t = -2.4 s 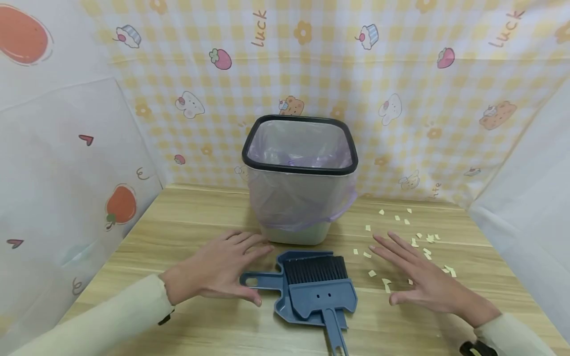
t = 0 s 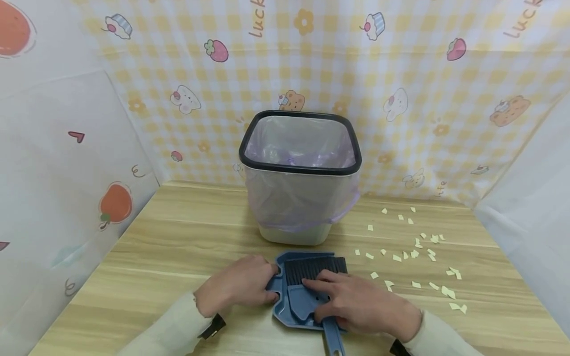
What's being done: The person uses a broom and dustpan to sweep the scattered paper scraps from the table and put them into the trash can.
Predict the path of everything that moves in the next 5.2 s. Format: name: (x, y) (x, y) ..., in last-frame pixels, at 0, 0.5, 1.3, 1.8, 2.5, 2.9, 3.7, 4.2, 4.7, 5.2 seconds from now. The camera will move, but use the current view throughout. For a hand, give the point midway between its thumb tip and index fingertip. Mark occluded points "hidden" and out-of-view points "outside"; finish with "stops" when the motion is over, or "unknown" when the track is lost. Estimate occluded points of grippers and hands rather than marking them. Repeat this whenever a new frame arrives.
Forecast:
blue plastic dustpan: (303, 290) (305, 295) (309, 291) (310, 291) (312, 290) (313, 291) (314, 288) (314, 284) stops
blue hand broom with black bristles: (321, 291) (321, 287) (328, 254) (355, 257) (392, 249) (403, 243) (406, 241) (410, 238) (398, 227) (378, 224)
left hand: (271, 292) (273, 294) (274, 293) (274, 289) (276, 288) (277, 284) (282, 283) stops
right hand: (321, 322) (325, 298) (336, 265) (353, 256) (390, 241) (400, 233) (403, 232) (406, 231) (395, 226) (382, 233)

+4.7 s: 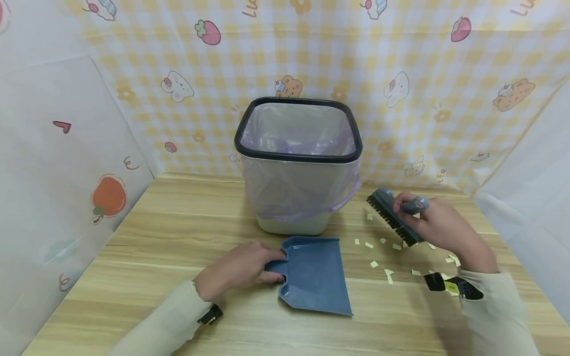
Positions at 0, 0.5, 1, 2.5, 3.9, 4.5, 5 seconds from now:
blue hand broom with black bristles: (399, 216) (378, 213) (376, 226) (395, 245) (391, 260) (380, 263) (371, 263)
small pile of yellow paper scraps: (379, 254) (379, 254) (378, 252) (371, 257) (365, 265) (362, 266) (355, 273)
right hand: (395, 214) (382, 222) (384, 233) (382, 238) (378, 251) (368, 255) (363, 259)

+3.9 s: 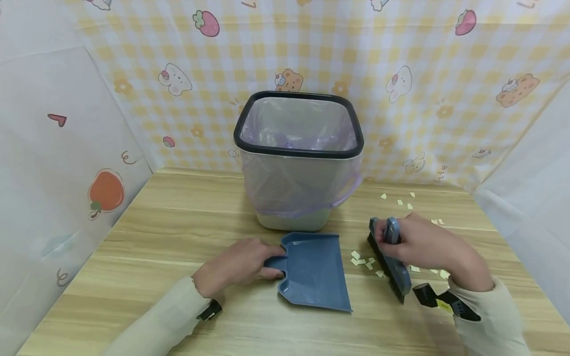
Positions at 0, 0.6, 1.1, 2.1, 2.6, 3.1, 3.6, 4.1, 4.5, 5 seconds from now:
blue hand broom with black bristles: (391, 257) (380, 259) (371, 260) (339, 248) (349, 248) (353, 263) (356, 250) (354, 256) (358, 255) (355, 234)
small pile of yellow paper scraps: (365, 262) (362, 263) (355, 270) (325, 278) stops
right hand: (378, 248) (368, 251) (363, 255) (336, 252) (349, 250) (353, 268) (356, 258) (354, 263) (353, 258) (355, 245)

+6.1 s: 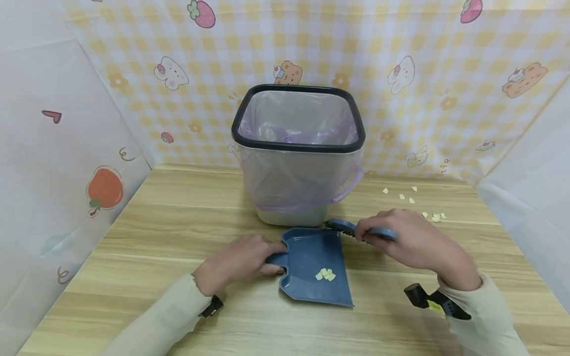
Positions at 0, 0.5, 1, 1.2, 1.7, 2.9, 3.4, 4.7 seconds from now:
blue hand broom with black bristles: (356, 230) (354, 228) (349, 236) (356, 238) (363, 228) (382, 244) (367, 252) (393, 232)
right hand: (358, 241) (353, 239) (352, 248) (357, 245) (364, 236) (371, 240) (355, 250) (386, 215)

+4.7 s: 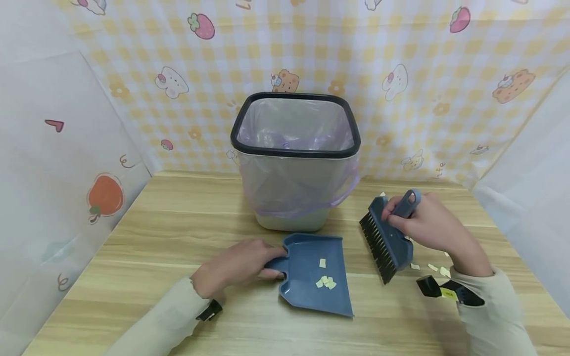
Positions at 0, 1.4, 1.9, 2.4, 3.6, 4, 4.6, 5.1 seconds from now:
blue plastic dustpan: (316, 274) (349, 270) (371, 237) (371, 168) (279, 98) (281, 90) (286, 65) (292, 89)
small pile of yellow paper scraps: (326, 282) (365, 279) (390, 247) (392, 177) (293, 109) (294, 128) hidden hidden
left hand: (281, 270) (296, 264) (309, 225) (302, 165) (242, 93) (238, 87) (239, 72) (241, 97)

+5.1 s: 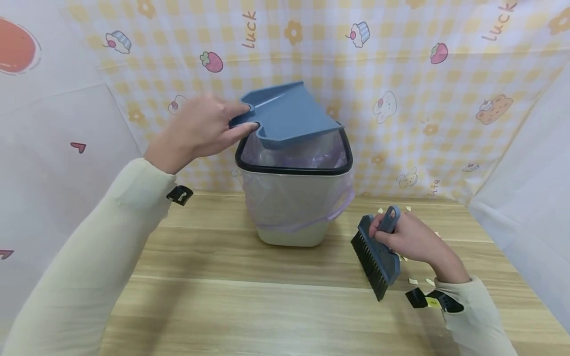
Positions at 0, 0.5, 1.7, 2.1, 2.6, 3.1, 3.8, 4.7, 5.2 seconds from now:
blue plastic dustpan: (290, 115) (304, 134) (337, 218) (346, 249) (344, 279) (331, 279) (318, 280) stops
blue hand broom with black bristles: (379, 251) (379, 252) (383, 276) (392, 221) (386, 255) (380, 253) (379, 254) (380, 253) (400, 243)
left hand: (245, 122) (254, 142) (279, 224) (290, 251) (300, 274) (293, 277) (283, 277) (281, 284) (282, 283)
right hand: (370, 235) (372, 236) (371, 234) (377, 238) (369, 237) (371, 236) (371, 236) (372, 237) (393, 228)

